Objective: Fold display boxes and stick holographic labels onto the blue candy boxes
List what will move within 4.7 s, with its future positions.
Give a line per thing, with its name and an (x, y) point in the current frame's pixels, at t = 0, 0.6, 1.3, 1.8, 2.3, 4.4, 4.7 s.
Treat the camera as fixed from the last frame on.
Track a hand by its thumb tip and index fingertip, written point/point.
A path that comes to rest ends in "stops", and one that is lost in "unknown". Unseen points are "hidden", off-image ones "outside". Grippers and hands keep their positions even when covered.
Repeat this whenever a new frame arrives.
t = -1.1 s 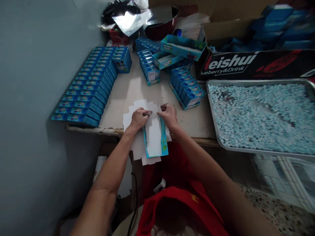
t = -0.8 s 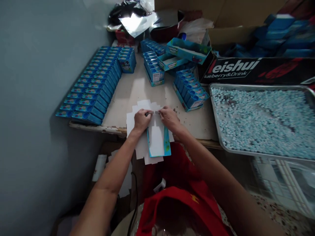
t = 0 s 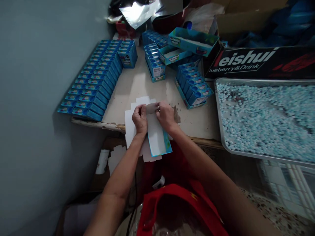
blue cardboard display box with white inside: (157, 132) (160, 135) (148, 133) (199, 68) (202, 68) stops
blue cardboard display box with white inside: (144, 134) (144, 134) (144, 134) (144, 134) (143, 127) (137, 132) (146, 129)
left hand: (144, 106)/(144, 107) (148, 118)/(148, 115) (146, 110)/(145, 106) (141, 112)/(139, 97) (142, 113)/(133, 98) (129, 120)/(134, 108) (137, 120)/(138, 112)
right hand: (159, 111)/(156, 107) (153, 115)/(152, 114) (156, 110)/(153, 110) (213, 57)/(218, 64) (152, 108)/(153, 100) (153, 112)/(153, 107) (156, 108)/(152, 106)

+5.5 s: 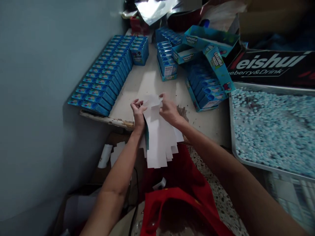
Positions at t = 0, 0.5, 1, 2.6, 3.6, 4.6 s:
blue cardboard display box with white inside: (157, 132) (158, 133) (161, 135) (150, 118) (151, 122) (158, 116)
left hand: (145, 107)/(140, 100) (146, 101)/(146, 106) (151, 108)/(148, 108) (155, 126)/(154, 129) (156, 131)/(151, 130) (150, 111)/(150, 113)
right hand: (162, 109)/(157, 96) (161, 108)/(158, 99) (156, 108)/(157, 106) (170, 117)/(173, 117) (160, 130)/(164, 129) (180, 116)/(169, 115)

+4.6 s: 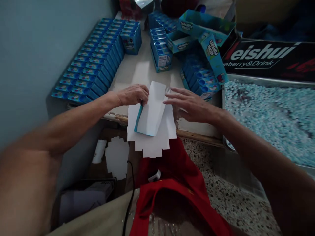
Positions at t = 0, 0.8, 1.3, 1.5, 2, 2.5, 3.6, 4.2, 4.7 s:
blue cardboard display box with white inside: (152, 110) (148, 113) (149, 116) (151, 116) (150, 117) (150, 114) (161, 130) (160, 126) (161, 126)
left hand: (143, 105)/(143, 107) (142, 108)/(140, 114) (146, 121)/(142, 114) (145, 126)/(142, 119) (146, 125)/(139, 125) (146, 128)/(144, 126) (149, 109)/(150, 107) (150, 98)/(145, 99) (147, 103)/(148, 108)
right hand: (173, 109)/(162, 108) (153, 118)/(149, 110) (152, 113)/(151, 114) (153, 121)/(153, 119) (150, 128)/(154, 126) (160, 123)/(159, 125) (162, 108)/(158, 108) (164, 105)/(161, 99) (166, 94)/(161, 102)

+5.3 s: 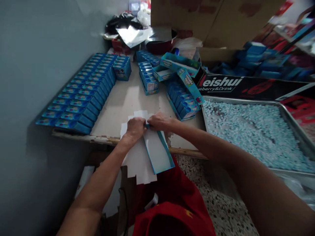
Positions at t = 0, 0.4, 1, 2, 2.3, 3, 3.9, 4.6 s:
blue cardboard display box with white inside: (158, 149) (139, 141) (199, 62) stops
blue cardboard display box with white inside: (140, 151) (140, 151) (140, 151) (144, 143) (148, 143) (150, 147) (132, 141) (142, 131)
left hand: (144, 127)/(145, 125) (141, 123)/(138, 117) (136, 125)/(133, 113) (132, 127)/(136, 113) (139, 116)/(134, 112) (140, 118)/(142, 114) (136, 128)/(136, 117) (140, 132)/(137, 138)
right hand: (151, 126)/(152, 125) (155, 123)/(155, 121) (165, 108)/(170, 106) (153, 122)/(150, 117) (153, 118)/(149, 115) unknown

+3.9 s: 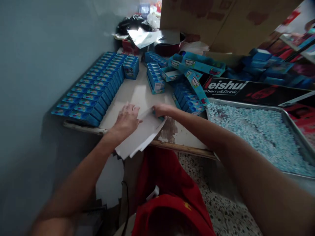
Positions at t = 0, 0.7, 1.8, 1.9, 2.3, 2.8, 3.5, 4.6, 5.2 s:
blue cardboard display box with white inside: (140, 133) (149, 125) (159, 124) (157, 119) (153, 126) (154, 128) (158, 124) (155, 127) (157, 129)
left hand: (143, 123)/(142, 113) (145, 127)/(141, 133) (143, 118)/(144, 122) (147, 111)/(148, 115) (145, 127)/(144, 130) (146, 136)/(143, 135) (151, 133)/(148, 130) (151, 111)/(150, 109) (152, 114)/(151, 110)

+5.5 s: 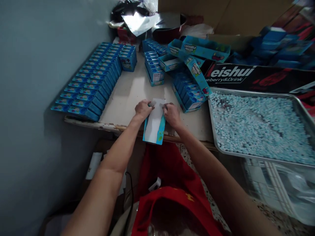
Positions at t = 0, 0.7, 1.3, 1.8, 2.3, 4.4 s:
blue cardboard display box with white inside: (155, 123) (159, 128) (160, 125) (161, 126) (147, 120) hidden

